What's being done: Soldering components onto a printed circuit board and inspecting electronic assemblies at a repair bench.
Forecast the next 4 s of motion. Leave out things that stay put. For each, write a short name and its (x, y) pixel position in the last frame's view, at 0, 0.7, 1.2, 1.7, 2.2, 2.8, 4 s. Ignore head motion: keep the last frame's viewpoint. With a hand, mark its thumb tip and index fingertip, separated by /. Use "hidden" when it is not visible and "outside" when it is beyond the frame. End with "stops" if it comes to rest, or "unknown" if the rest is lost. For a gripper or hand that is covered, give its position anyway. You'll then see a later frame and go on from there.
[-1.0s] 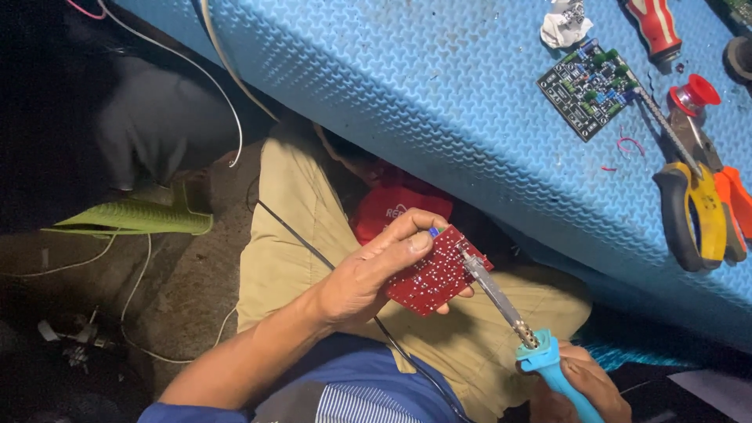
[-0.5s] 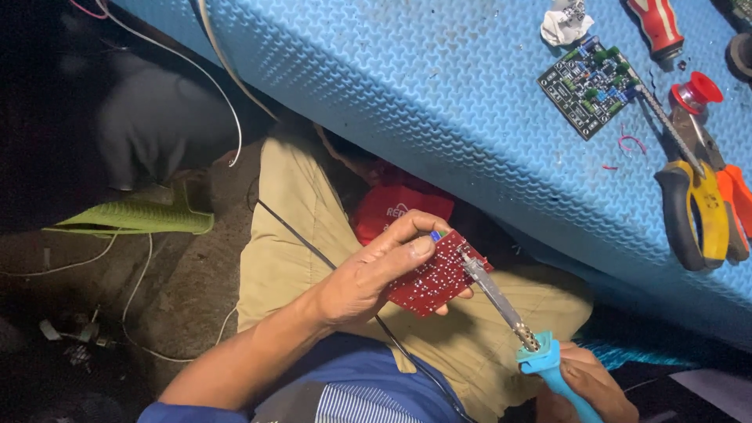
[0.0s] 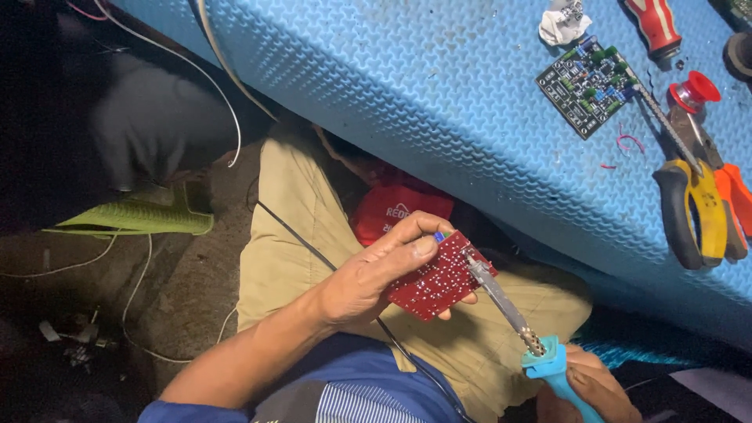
soldering iron with light blue handle: (538, 351) (538, 352) (540, 355) (541, 359) (543, 359) (545, 364) (547, 369)
left hand: (431, 245)/(451, 241) (432, 248)/(452, 244) (433, 249)/(453, 247) (434, 250)/(456, 250) (434, 250)/(458, 250) (434, 254)/(458, 251) (437, 259)/(462, 258)
right hand: (555, 398)/(560, 368) (562, 373)/(553, 398) (566, 393)/(535, 379) (557, 406)/(536, 382) (553, 399)/(536, 386) (556, 397)/(539, 391) (548, 401)/(537, 392)

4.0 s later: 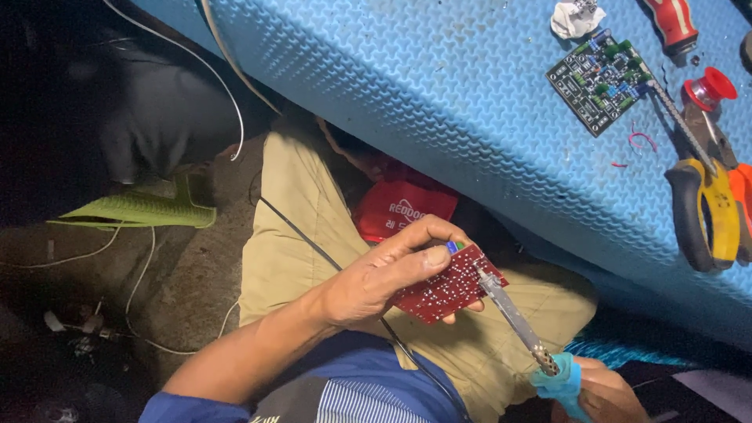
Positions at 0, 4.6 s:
red printed circuit board: (450, 286) (444, 254)
left hand: (443, 256)/(468, 255) (418, 232)/(442, 201)

